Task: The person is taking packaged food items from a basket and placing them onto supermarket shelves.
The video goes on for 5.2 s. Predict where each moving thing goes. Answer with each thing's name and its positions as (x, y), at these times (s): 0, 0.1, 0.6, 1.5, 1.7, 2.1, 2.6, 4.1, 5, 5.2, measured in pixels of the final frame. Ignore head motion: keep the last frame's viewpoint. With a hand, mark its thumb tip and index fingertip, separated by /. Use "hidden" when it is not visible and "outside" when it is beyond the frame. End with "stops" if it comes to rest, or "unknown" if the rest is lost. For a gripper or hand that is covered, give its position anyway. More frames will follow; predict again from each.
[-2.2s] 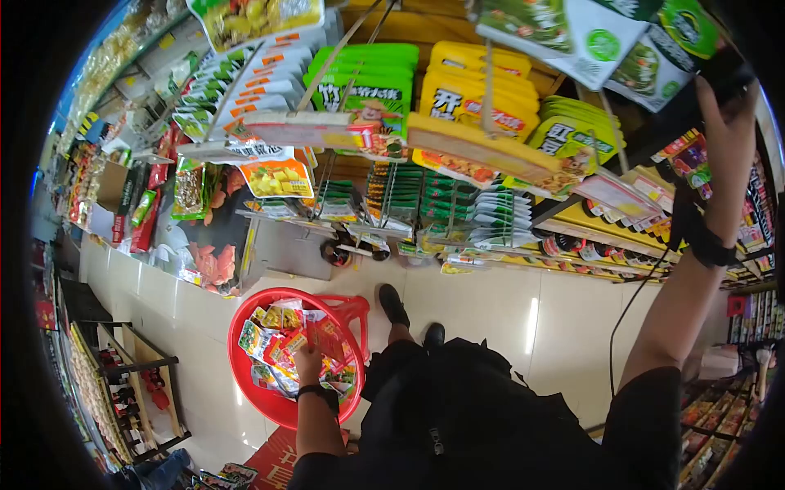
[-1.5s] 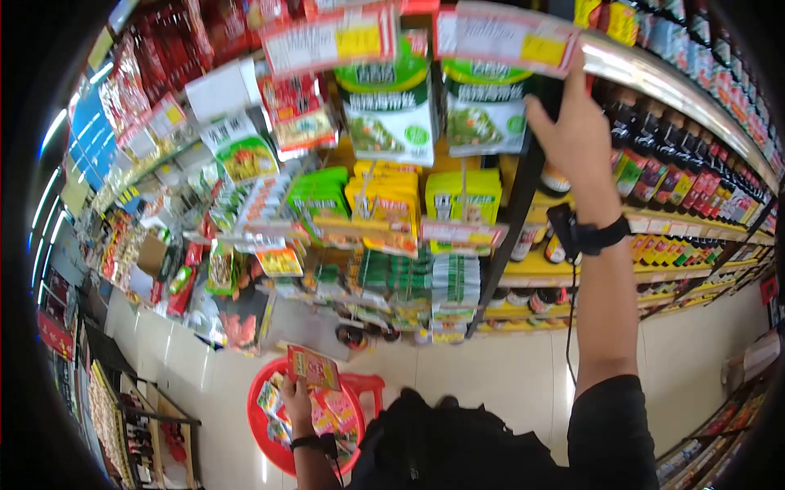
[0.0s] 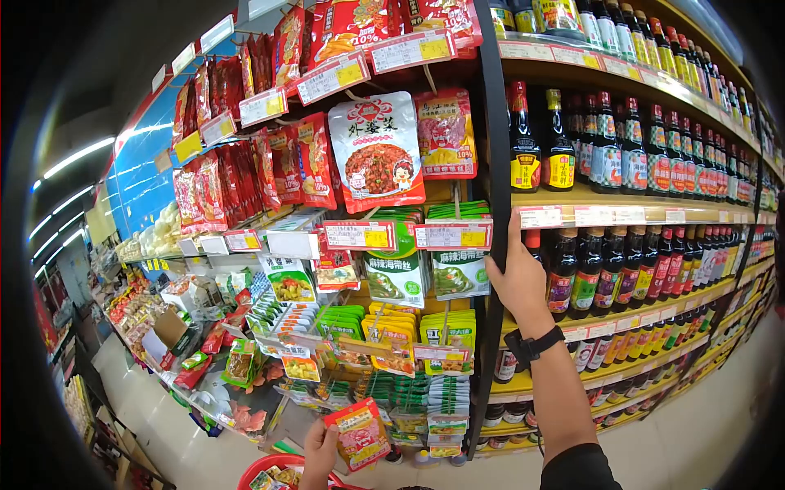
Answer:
red and yellow pickle packet: (359, 435) (368, 434) (369, 442) (519, 297) (496, 183) (448, 127) (444, 130) (446, 135) stops
left hand: (334, 427)/(333, 437) (342, 427)/(339, 437) (340, 434)/(346, 435) (358, 437)/(373, 432) (345, 442)/(360, 441) (332, 449)/(345, 449) (331, 450)/(343, 453) (322, 464)/(327, 462) outside outside
right hand: (492, 261)/(523, 210) (492, 262)/(523, 211) (498, 277)/(521, 223) (566, 276)/(556, 251) (547, 155)/(532, 128) (486, 94)/(473, 74) (473, 98)/(463, 81) (449, 147)/(442, 126) (494, 156)/(503, 138) (469, 164)/(489, 153)

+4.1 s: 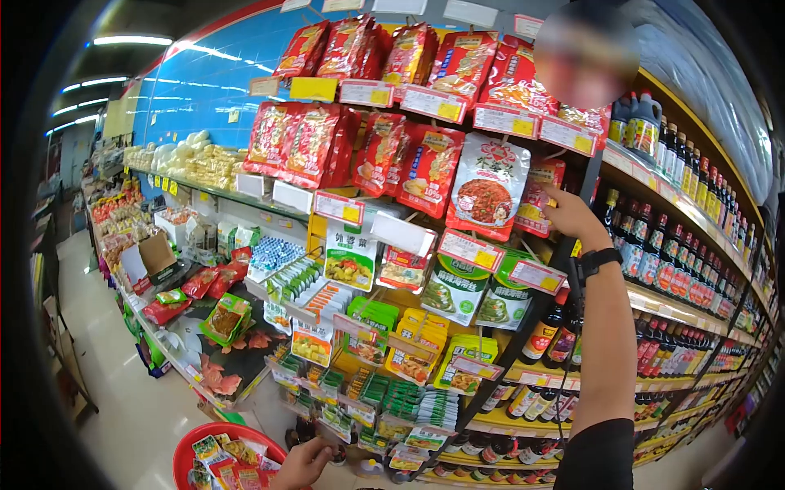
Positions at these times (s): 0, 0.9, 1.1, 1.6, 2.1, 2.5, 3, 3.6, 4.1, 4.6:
red and yellow pickle packet: hidden (245, 476) (245, 476) (248, 479) (252, 476) (252, 473) (262, 477) (253, 472) (252, 440) (305, 436)
left hand: (330, 451)/(333, 449) outside outside (249, 489)/(240, 483) (256, 488)/(254, 485) (263, 486)/(264, 486) outside (254, 483)/(253, 483) (244, 451)/(249, 455) (283, 445)/(287, 452)
right hand: (545, 208)/(541, 189) (568, 227)/(574, 214) (558, 228)/(566, 223) (539, 241)/(546, 237) (575, 226)/(577, 221) (580, 227)/(582, 222) (581, 228)/(584, 223) (568, 231)/(571, 224) (560, 231)/(562, 221) (356, 423)/(342, 388)

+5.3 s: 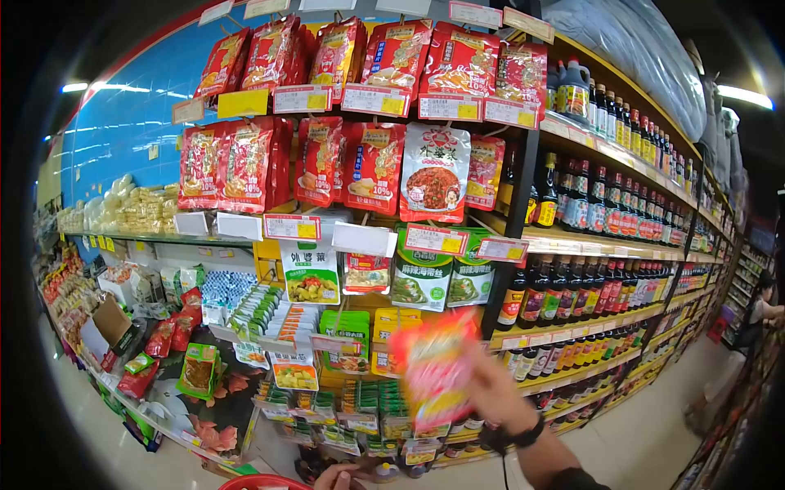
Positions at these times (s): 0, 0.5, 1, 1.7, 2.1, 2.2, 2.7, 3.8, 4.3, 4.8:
red and yellow pickle packet: (437, 370) (515, 178) (507, 173) (492, 171) (485, 175) (485, 175) hidden hidden hidden (488, 169)
red and yellow pickle packet: outside outside outside outside outside outside outside outside outside (341, 480)
left hand: (346, 473)/(356, 469) (337, 484)/(343, 479) (337, 485)/(343, 481) (345, 480)/(348, 475) (342, 479)/(344, 475) (335, 480)/(340, 479) outside outside outside outside/(343, 487)
right hand: (461, 382)/(459, 346) (534, 179)/(535, 149) (525, 170)/(527, 141) (505, 165)/(499, 145) (500, 172)/(495, 158) (499, 175)/(496, 161) (550, 231)/(544, 208) (466, 441)/(455, 427) (455, 457)/(444, 445) (446, 464)/(429, 454)

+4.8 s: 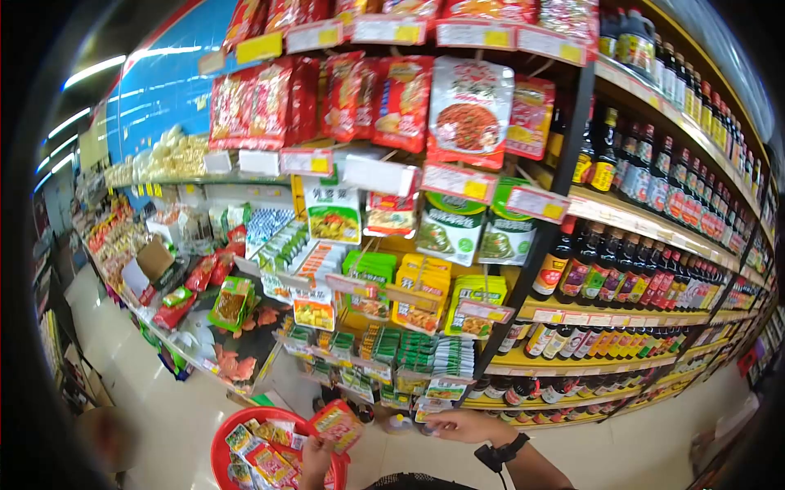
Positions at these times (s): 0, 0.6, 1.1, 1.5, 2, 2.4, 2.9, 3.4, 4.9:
red and yellow pickle packet: (336, 425) (448, 433) (466, 436) (453, 434) (510, 354) (604, 182) (569, 113) (558, 114) (529, 130)
left hand: (332, 438)/(334, 433) (436, 443)/(439, 433) (449, 443)/(450, 436) (441, 442)/(445, 435) (439, 444)/(444, 433) (435, 455)/(440, 445) (424, 462)/(428, 454) (414, 462)/(418, 456) outside
right hand: (437, 434)/(425, 419) (480, 444)/(469, 432) (485, 440)/(474, 432) (475, 444)/(464, 436) (530, 386)/(527, 375) (626, 219)/(628, 181) (594, 138)/(591, 111) (582, 127)/(584, 94) (592, 337)/(584, 321)

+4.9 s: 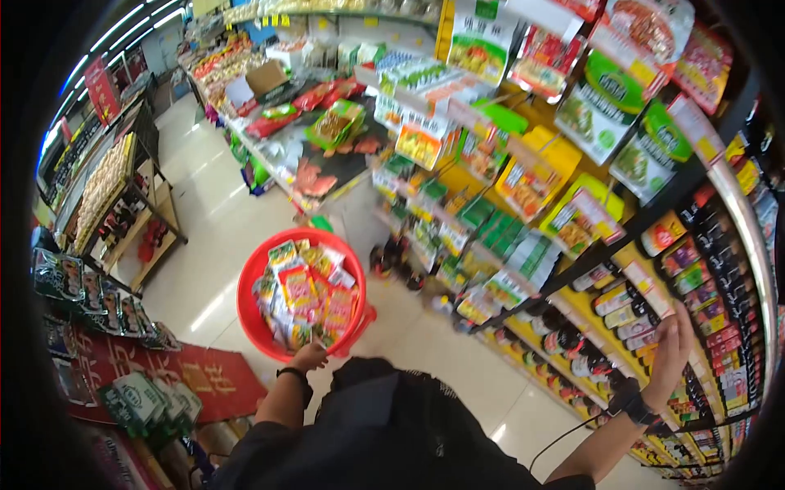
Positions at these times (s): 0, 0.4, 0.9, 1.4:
left hand: (327, 352)/(327, 357) (321, 341)/(321, 343) (330, 317)/(325, 313) (343, 321)/(341, 319)
right hand: (673, 324)/(676, 301) (573, 388)/(571, 379) (491, 462)/(490, 459) (479, 465)/(482, 463)

